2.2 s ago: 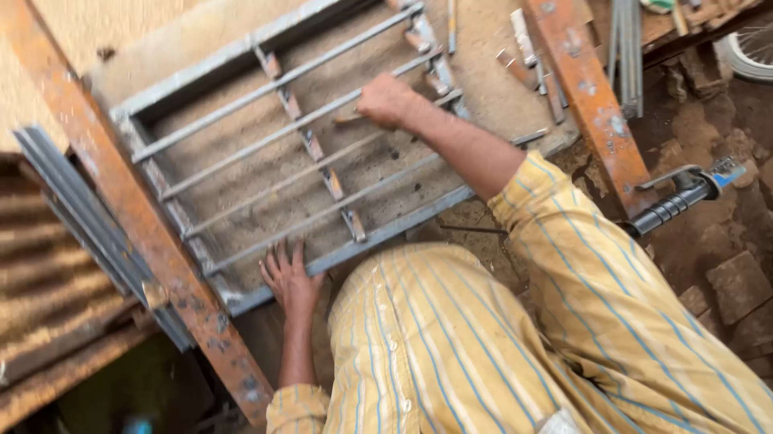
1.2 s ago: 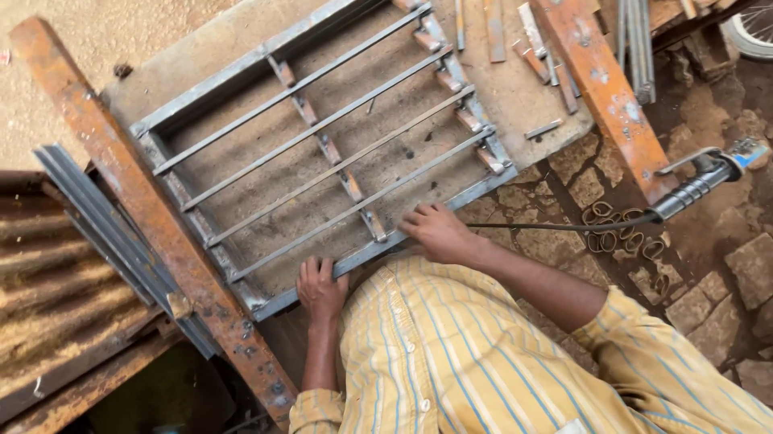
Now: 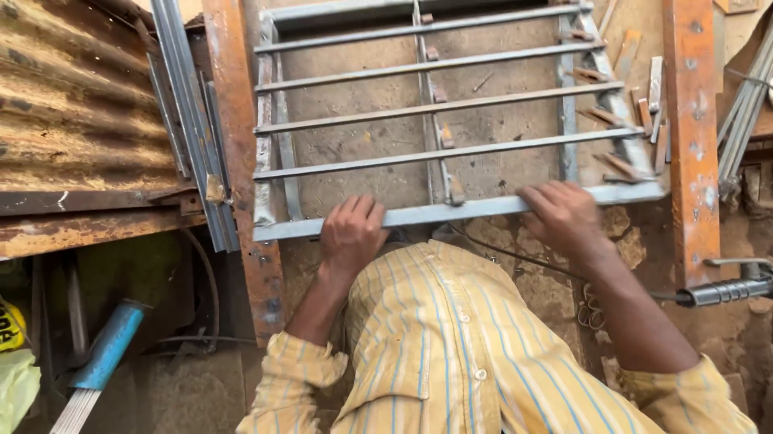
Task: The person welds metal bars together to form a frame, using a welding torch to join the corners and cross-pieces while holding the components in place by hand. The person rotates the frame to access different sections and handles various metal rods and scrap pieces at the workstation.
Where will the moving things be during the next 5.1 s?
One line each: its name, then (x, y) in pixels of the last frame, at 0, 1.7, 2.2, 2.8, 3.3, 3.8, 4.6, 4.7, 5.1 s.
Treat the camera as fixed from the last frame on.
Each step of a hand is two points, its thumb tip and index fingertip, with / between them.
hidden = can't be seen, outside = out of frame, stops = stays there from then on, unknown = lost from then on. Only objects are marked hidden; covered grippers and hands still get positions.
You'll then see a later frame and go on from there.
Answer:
steel grille frame with parallel bars: (435, 118) outside (420, 26) (406, 70) (440, 75) (409, 80) (408, 92) (411, 90) (398, 101)
black and blue welding electrode holder: (734, 288) (734, 288) (734, 288) (734, 288) (734, 288) (734, 288) (719, 296) (712, 300) (704, 280)
left hand: (385, 227)/(378, 216) (348, 68)/(362, 70) (467, 133)/(477, 140) (469, 158)/(487, 172) (438, 205)/(419, 182) (383, 219)/(373, 199) (371, 221)/(362, 204) (373, 220)/(365, 203) (389, 231)/(358, 188)

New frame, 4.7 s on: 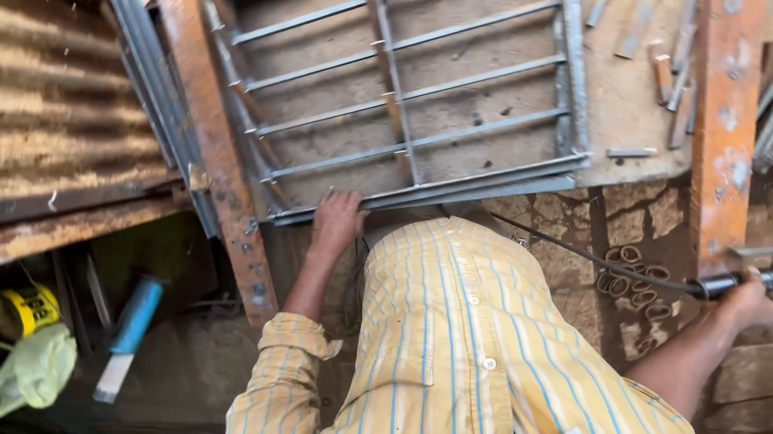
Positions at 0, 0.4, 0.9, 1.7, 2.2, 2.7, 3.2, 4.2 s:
steel grille frame with parallel bars: (394, 78) (382, 94) (389, 95) (433, 136) stops
black and blue welding electrode holder: (739, 281) (715, 275) (549, 72) (504, 162) (491, 156) (513, 177) (497, 152) (522, 145)
left hand: (369, 215)/(358, 198) (383, 227)/(349, 185) (389, 217)/(350, 179) (407, 212)/(362, 161) (413, 212)/(366, 159) (433, 210)/(385, 156) (421, 207)/(377, 150) (426, 208)/(377, 156)
right hand: (758, 259)/(766, 269) (765, 265)/(737, 249) (634, 117)/(554, 80) (538, 225)/(527, 173) (541, 211)/(520, 162) (573, 220)/(549, 169) (539, 223)/(518, 159) (542, 186)/(515, 157)

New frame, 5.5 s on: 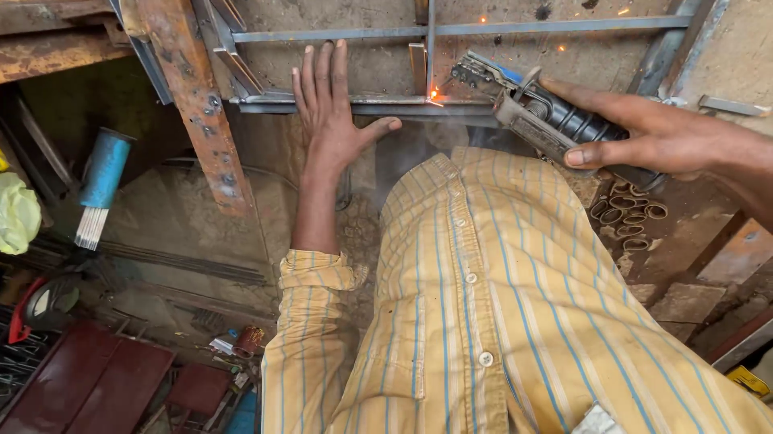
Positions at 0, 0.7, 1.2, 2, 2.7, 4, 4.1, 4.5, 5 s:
black and blue welding electrode holder: (553, 117) (548, 122) (554, 110) (549, 119) (636, 87) (552, 249) (530, 265) (502, 281) (434, 253)
long white welding rod: hidden hidden hidden hidden hidden hidden hidden (142, 254) (172, 259)
left hand: (404, 129)/(339, 43) (407, 133)/(340, 45) (407, 127)/(345, 43) (408, 121)/(345, 45) (408, 125)/(353, 60) (151, 219)/(160, 217) (151, 209)/(158, 205) (125, 212)/(129, 209) unknown
right hand: (565, 166)/(554, 83) (558, 161)/(542, 90) (581, 162)/(567, 85) (563, 172)/(551, 91) (693, 143)/(630, 72) (558, 223)/(532, 181) (533, 251)/(514, 201) (511, 323)/(509, 260) (445, 286)/(425, 241)

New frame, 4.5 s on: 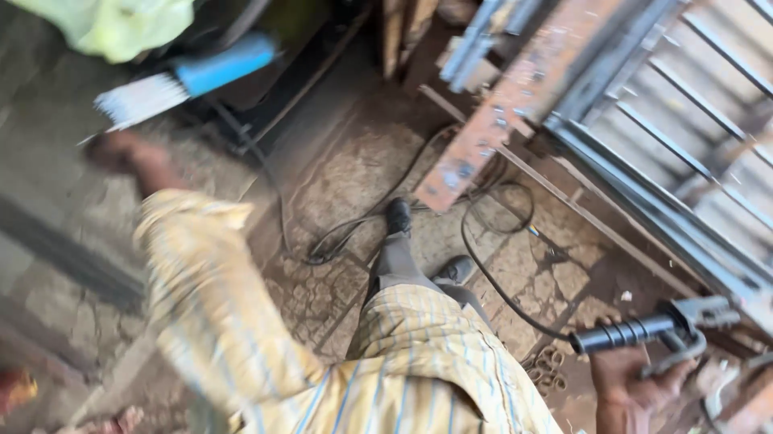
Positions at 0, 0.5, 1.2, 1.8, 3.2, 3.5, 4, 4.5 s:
black and blue welding electrode holder: (658, 328) (612, 288) (694, 316) (706, 329) outside outside outside outside
long white welding rod: (99, 134) (288, 165) (738, 238) (738, 203) outside outside outside outside
right hand: (686, 356)/(653, 316) (625, 316)/(588, 280) (679, 346)/(662, 305) (677, 349)/(678, 335) outside outside outside (762, 253)/outside

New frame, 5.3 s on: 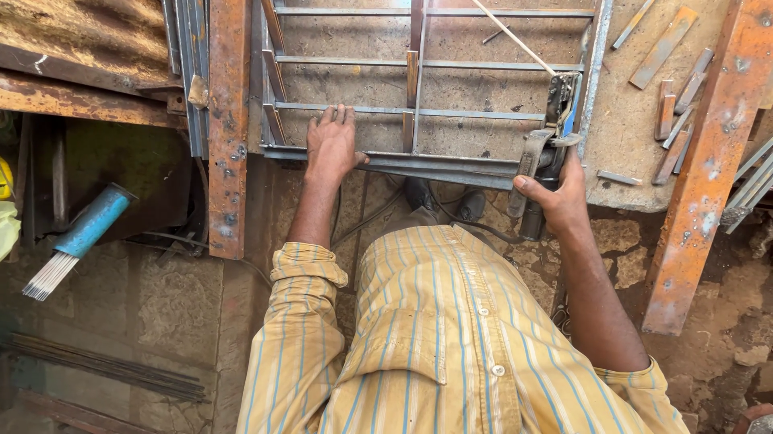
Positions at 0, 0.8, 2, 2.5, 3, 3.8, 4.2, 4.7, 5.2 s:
steel grille frame with parallel bars: (419, 46) (419, 46) (419, 46) (419, 46) (419, 46) (424, 94) (414, 101) stops
black and blue welding electrode holder: (550, 151) (563, 192) (546, 186) (544, 183) (571, 185) (601, 222) (555, 220) (537, 212) (537, 212)
long white welding rod: (511, 35) (510, 63) (481, 82) (482, 83) (516, 74) (575, 101) (487, 111) (471, 119) (469, 116)
left hand: (367, 166)/(347, 107) (370, 167)/(348, 107) (371, 165)/(350, 105) (371, 165)/(351, 108) (372, 160)/(349, 106) (370, 149)/(345, 100) stops
right hand: (517, 181)/(545, 141) (531, 220)/(560, 175) (508, 239)/(558, 190) (508, 237)/(554, 187) (549, 215)/(564, 171) (587, 238)/(588, 212) (533, 235)/(545, 219) (510, 238)/(531, 214) (514, 238)/(528, 217)

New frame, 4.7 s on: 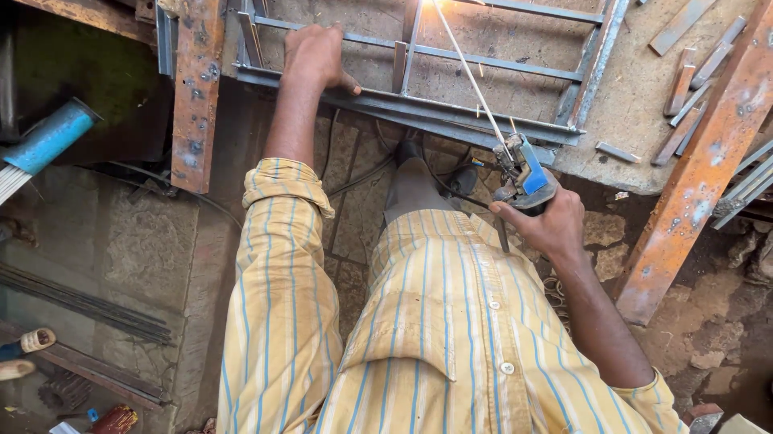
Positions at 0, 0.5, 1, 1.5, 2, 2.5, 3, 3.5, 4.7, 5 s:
black and blue welding electrode holder: (527, 183) (527, 183) (545, 190) (562, 205) (547, 222) (548, 220) (552, 214) (549, 201) (551, 305) (526, 276)
long white welding rod: (471, 75) (470, 71) (490, 65) (500, 79) (479, 122) (482, 118) (488, 113) (475, 97) (736, 200) (714, 197)
left hand: (356, 94)/(333, 43) (358, 95)/(334, 44) (359, 94)/(336, 42) (362, 87)/(339, 42) (363, 89)/(341, 43) (363, 85)/(343, 35) (359, 82)/(339, 34) (332, 86)/(310, 30) unknown
right hand: (495, 208)/(520, 186) (499, 208)/(517, 188) (526, 198)/(529, 174) (535, 226)/(546, 203) (522, 249)/(533, 226) (521, 246)/(535, 222) (529, 238)/(535, 212) (540, 215)/(522, 186) (586, 329)/(554, 267) (569, 302)/(546, 248)

